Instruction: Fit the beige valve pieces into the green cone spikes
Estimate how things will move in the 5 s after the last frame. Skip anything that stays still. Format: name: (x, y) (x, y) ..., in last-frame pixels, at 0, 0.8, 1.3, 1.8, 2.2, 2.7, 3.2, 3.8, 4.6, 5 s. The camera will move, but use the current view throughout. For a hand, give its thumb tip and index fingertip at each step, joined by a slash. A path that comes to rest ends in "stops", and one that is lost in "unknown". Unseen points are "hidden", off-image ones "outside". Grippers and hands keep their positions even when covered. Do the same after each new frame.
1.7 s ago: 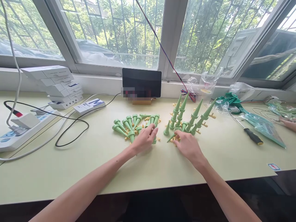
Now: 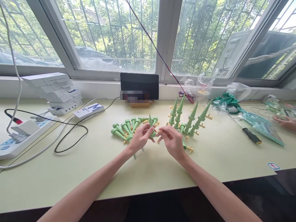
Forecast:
left hand: (155, 128)/(156, 129) (156, 129)/(152, 134) (156, 129)/(152, 134) (156, 129)/(152, 132) (157, 130)/(154, 133) stops
right hand: (160, 132)/(158, 131) (160, 132)/(159, 133) (161, 132)/(159, 133) (160, 132)/(158, 133) (161, 132)/(159, 132) (161, 131)/(160, 132) (162, 131)/(162, 137) (162, 130)/(163, 138) (161, 131)/(159, 137) (160, 132)/(162, 141)

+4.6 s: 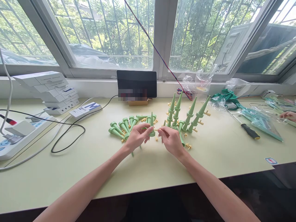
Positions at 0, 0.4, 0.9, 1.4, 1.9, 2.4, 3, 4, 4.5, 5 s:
right hand: (159, 129)/(157, 135) (158, 130)/(160, 139) (158, 130)/(161, 139) (155, 133)/(155, 130) (156, 133)/(157, 132) (157, 131)/(160, 137) (159, 130)/(166, 141) (158, 131)/(156, 134) (157, 135)/(157, 137) (157, 134)/(162, 141)

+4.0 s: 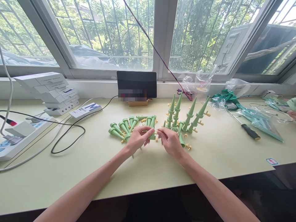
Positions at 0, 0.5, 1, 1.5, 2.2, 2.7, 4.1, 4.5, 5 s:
left hand: (155, 130)/(154, 135) (155, 130)/(153, 135) (156, 130)/(154, 135) (156, 131)/(155, 133) (153, 126)/(152, 133) (154, 128)/(154, 133) (154, 127)/(153, 132) (154, 129)/(155, 130) (157, 135)/(155, 128)
right hand: (159, 131)/(156, 134) (157, 135)/(157, 138) (158, 134)/(162, 142) (158, 133)/(160, 142) (155, 134)/(156, 134) (156, 133)/(159, 137) (157, 132)/(155, 130) (159, 131)/(157, 132) (162, 130)/(160, 135)

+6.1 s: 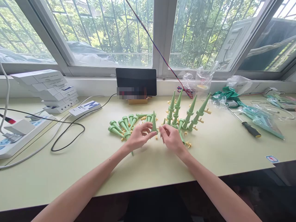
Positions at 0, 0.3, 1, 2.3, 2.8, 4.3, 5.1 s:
right hand: (159, 127)/(161, 135) (158, 129)/(158, 128) (160, 127)/(163, 136) (159, 128)/(159, 134) (159, 128)/(161, 138) (159, 127)/(161, 137) (160, 126)/(164, 138)

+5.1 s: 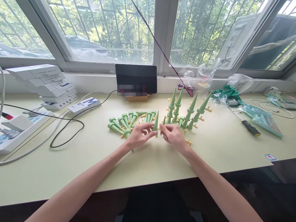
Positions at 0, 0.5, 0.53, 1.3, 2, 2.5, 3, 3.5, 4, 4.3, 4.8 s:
green cone spike: (156, 123) (155, 123) (155, 123) (153, 130) (153, 130) (153, 127) (146, 131) (146, 137) stops
beige valve stem: (159, 128) (158, 128) (158, 128) (156, 130) (156, 130) (156, 128) (151, 130) (150, 138) stops
small beige valve cap: (157, 136) (157, 136) (157, 136) (157, 136) (157, 136) (157, 136) (157, 136) (157, 136) (157, 136) (155, 135) (155, 130)
left hand: (158, 132)/(157, 127) (158, 132)/(159, 128) (158, 131)/(158, 128) (155, 131)/(158, 130) (155, 131)/(158, 130) (156, 131)/(156, 131) (150, 129)/(148, 123) (149, 134)/(148, 128) (149, 126)/(149, 127) (151, 127)/(150, 130) (152, 126)/(150, 129)
right hand: (160, 124)/(163, 135) (159, 125)/(161, 133) (159, 125)/(160, 132) (158, 130)/(155, 132) (159, 130)/(156, 133) (158, 129)/(157, 129) (159, 131)/(157, 131) (158, 133)/(156, 132) (158, 133)/(155, 133) (157, 136)/(155, 136) (157, 130)/(156, 132)

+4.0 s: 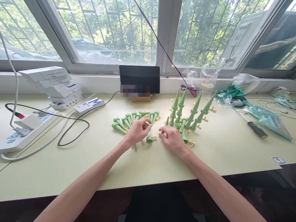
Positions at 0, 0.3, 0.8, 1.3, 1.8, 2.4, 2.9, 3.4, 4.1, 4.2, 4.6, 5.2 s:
green cone spike: (149, 136) (149, 136) (149, 136) (149, 136) (149, 136) (149, 136) (149, 136) (149, 136) (149, 136) (149, 136) (151, 135) (147, 122)
beige valve stem: (154, 138) (154, 138) (154, 138) (154, 138) (154, 138) (154, 138) (154, 138) (154, 138) (154, 138) (154, 138) (153, 133) (151, 126)
small beige valve cap: (159, 136) (158, 135) (159, 130) (158, 127) (158, 128) (159, 128) (159, 129) (159, 129) (152, 119) (154, 122) (157, 123) (156, 124)
left hand: (152, 126)/(152, 127) (155, 127)/(153, 130) (155, 126)/(154, 129) (157, 126)/(155, 130) (157, 126)/(156, 131) (157, 125)/(155, 131) (158, 126)/(156, 131) (158, 126)/(155, 132) (155, 133)/(152, 132) (154, 133)/(152, 133) (153, 135)/(154, 134) (149, 124)/(147, 116)
right hand: (161, 133)/(158, 133) (160, 136)/(158, 136) (160, 130)/(159, 132) (159, 128)/(159, 130) (160, 127)/(159, 132) (161, 126)/(161, 132) (161, 126)/(161, 133) (161, 126)/(161, 134) (155, 123)/(152, 123) (155, 124)/(153, 124) (159, 126)/(157, 126) (157, 126)/(156, 127)

